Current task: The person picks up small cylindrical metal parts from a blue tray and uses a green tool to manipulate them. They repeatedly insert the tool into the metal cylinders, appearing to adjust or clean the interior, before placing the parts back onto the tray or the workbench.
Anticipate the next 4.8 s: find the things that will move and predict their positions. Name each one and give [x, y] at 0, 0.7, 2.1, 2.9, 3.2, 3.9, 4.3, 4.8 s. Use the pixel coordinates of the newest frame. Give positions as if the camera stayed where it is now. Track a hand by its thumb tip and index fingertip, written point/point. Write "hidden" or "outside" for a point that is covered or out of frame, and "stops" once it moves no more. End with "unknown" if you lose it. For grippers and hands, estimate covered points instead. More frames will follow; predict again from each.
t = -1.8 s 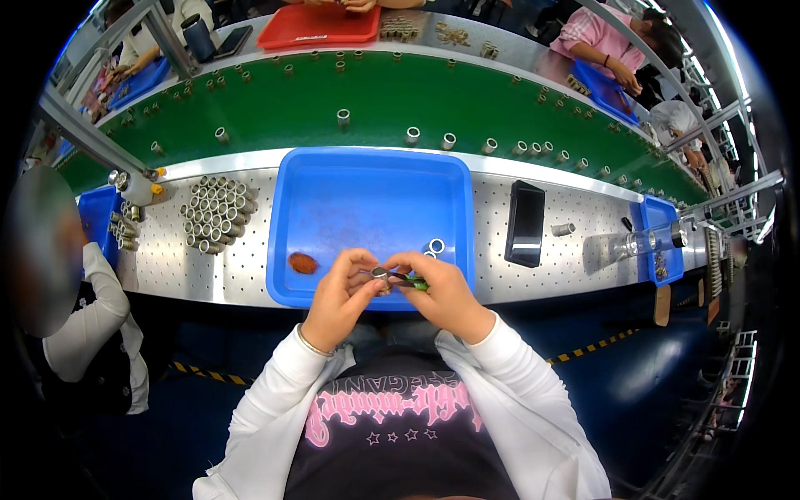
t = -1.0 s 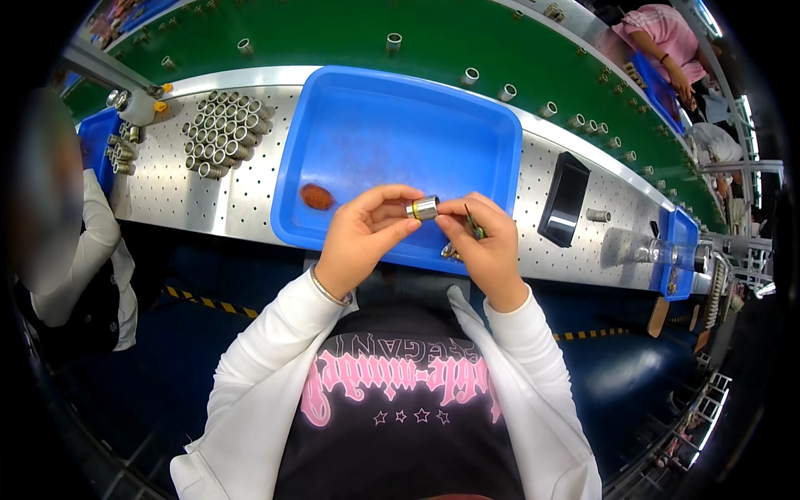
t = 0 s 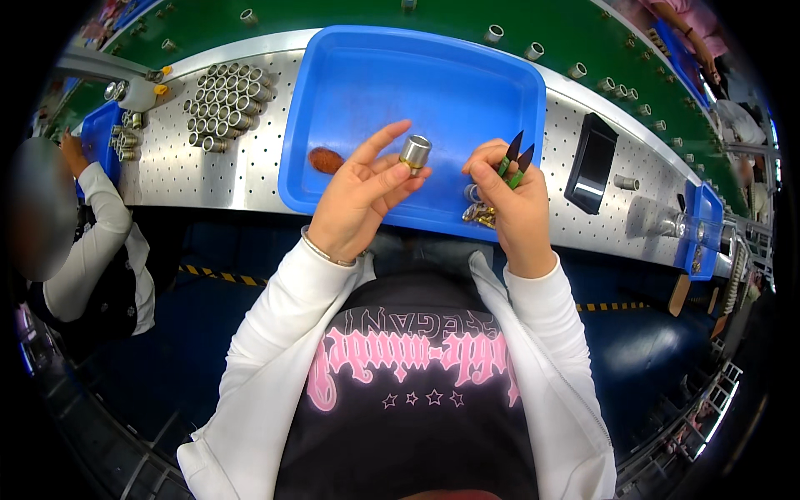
green-handled thread snips: [515, 164] [477, 178] [501, 165] [472, 166] [454, 181] [434, 182] [456, 140] [506, 142]
metal cylinder fitting with yellow band: [415, 152] [439, 189] [425, 169] [418, 156] [422, 171] [414, 186] [410, 180] [380, 157]
left hand: [404, 165]/[405, 127] [431, 202]/[434, 145] [419, 185]/[424, 147] [416, 175]/[411, 135] [419, 189]/[422, 151] [414, 205]/[417, 156] [399, 199]/[402, 147] [370, 171]/[377, 138]
right hand: [474, 166]/[471, 169] [454, 188]/[451, 169] [459, 162]/[464, 148] [444, 179]/[448, 155] [441, 187]/[433, 169] [430, 180]/[422, 170] [433, 138]/[439, 133] [461, 132]/[471, 136]

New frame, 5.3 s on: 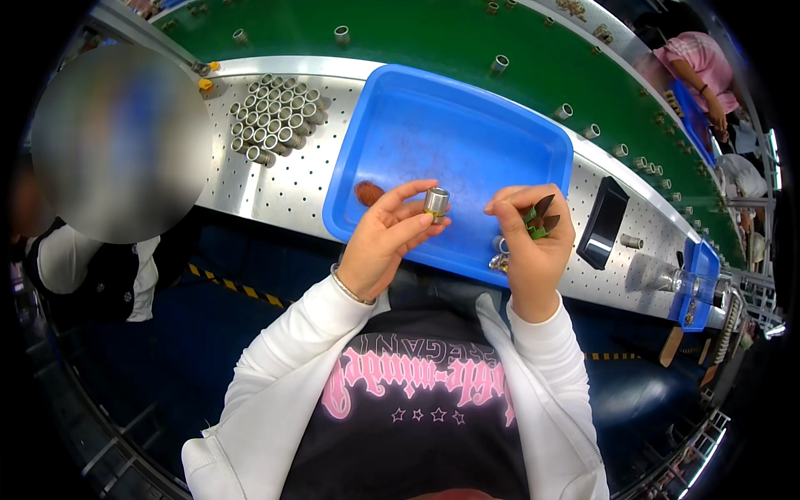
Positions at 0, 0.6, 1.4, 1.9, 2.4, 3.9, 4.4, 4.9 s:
green-handled thread snips: [539, 220] [514, 197] [482, 228] [481, 220] [469, 221] [470, 224] [477, 222] [479, 219]
metal cylinder fitting with yellow band: [436, 203] [436, 206] [456, 217] [435, 194] [426, 194] [430, 199] stops
left hand: [430, 216]/[435, 185] [431, 220]/[436, 187] [451, 231]/[462, 199] [427, 208]/[432, 176] [424, 211]/[420, 176] [426, 208]/[428, 179] [423, 204]/[430, 179] [429, 210]/[433, 180]
right hand: [496, 207]/[510, 205] [488, 196]/[504, 172] [462, 228]/[468, 202] [462, 225]/[468, 205] [454, 226]/[460, 208] [449, 228]/[458, 212] [461, 223]/[464, 205] [462, 217]/[463, 200]

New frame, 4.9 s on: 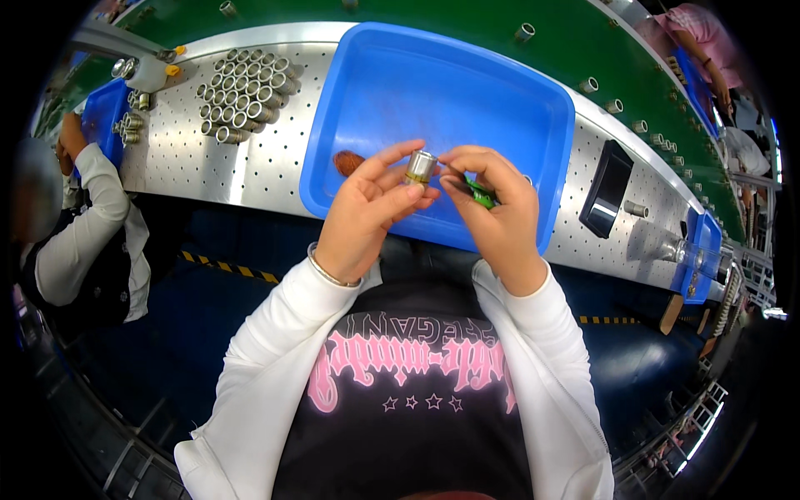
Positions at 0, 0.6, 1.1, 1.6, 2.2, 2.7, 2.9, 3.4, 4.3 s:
green-handled thread snips: [474, 190] [494, 179] [491, 191] [484, 203] [496, 199] [493, 185] [487, 172] [478, 191] [502, 194]
metal cylinder fitting with yellow band: [421, 167] [447, 172] [446, 179] [444, 185] [435, 180] [446, 186] [443, 184] [431, 167] [441, 172]
left hand: [416, 181]/[420, 146] [430, 182]/[426, 163] [432, 187]/[428, 188] [431, 192]/[426, 194] [420, 186]/[419, 191] [423, 182]/[443, 161] [420, 184]/[440, 162] [418, 179]/[421, 144] [425, 181]/[432, 150]
right hand: [454, 188]/[455, 168] [462, 186]/[464, 179] [460, 193]/[466, 187] [463, 202]/[459, 183] [466, 199]/[470, 178] [462, 185]/[461, 177] [473, 182]/[472, 158] [466, 196]/[467, 180] [477, 188]/[475, 172]

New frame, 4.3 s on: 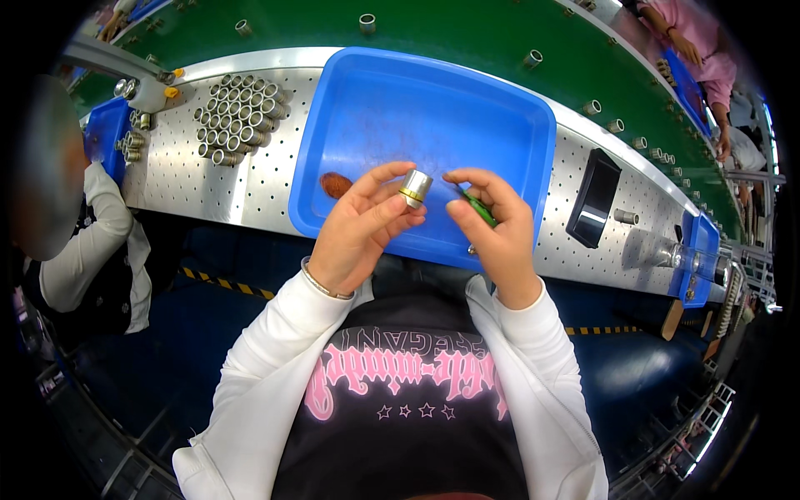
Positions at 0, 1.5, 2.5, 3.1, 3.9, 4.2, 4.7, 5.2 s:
green-handled thread snips: [476, 206] [496, 47] [479, 202] [453, 213] [429, 224] [482, 214] [487, 221] [485, 203]
metal cylinder fitting with yellow band: [416, 187] [485, 48] [513, 59] stops
metal cylinder fitting with yellow band: hidden hidden [282, 109] [420, 201] [414, 192] [412, 188] [402, 177] [437, 215]
left hand: [400, 197]/[408, 167] [400, 227]/[403, 206] [287, 118]/[282, 116] [408, 217]/[407, 183] [408, 220]/[413, 175] [399, 205]/[402, 168] [394, 197]/[397, 161] [427, 231]/[435, 180]
right hand: [450, 202]/[450, 186] [487, 50]/[491, 48] [460, 196]/[447, 193] [433, 213]/[433, 195] [438, 223]/[426, 201] [443, 219]/[444, 214] [449, 226]/[451, 223] [457, 212]/[458, 195]

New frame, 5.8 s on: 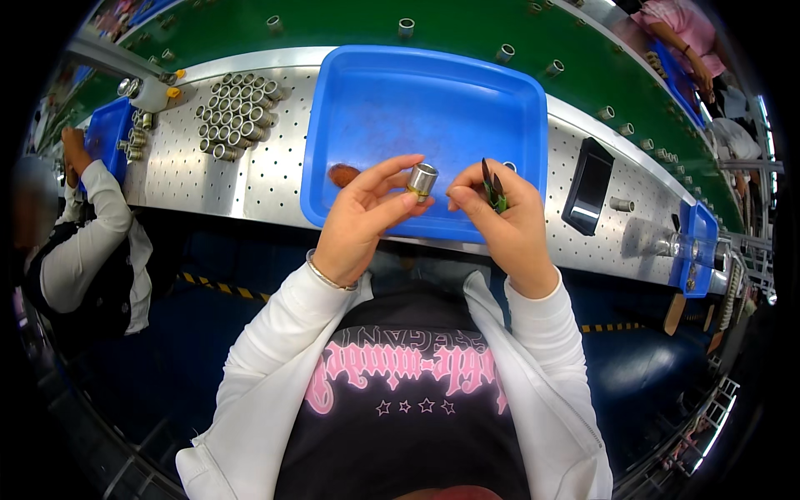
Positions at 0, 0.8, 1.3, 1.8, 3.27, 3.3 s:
green-handled thread snips: [494, 189] [502, 148] [468, 181] [528, 151] [554, 191] [558, 192]
metal cylinder fitting with yellow band: [421, 181] [441, 201] [433, 204] [441, 198] [522, 191] [522, 191]
left hand: [415, 197]/[420, 160] [432, 219]/[431, 156] [430, 218]/[427, 155] [429, 218]/[426, 156] [418, 245]/[443, 226] [418, 243]/[441, 225]
right hand: [455, 195]/[457, 191] [469, 145]/[462, 152] [430, 194]/[427, 193] [498, 143]/[488, 148] [541, 183]/[547, 171] [541, 185]/[548, 172]

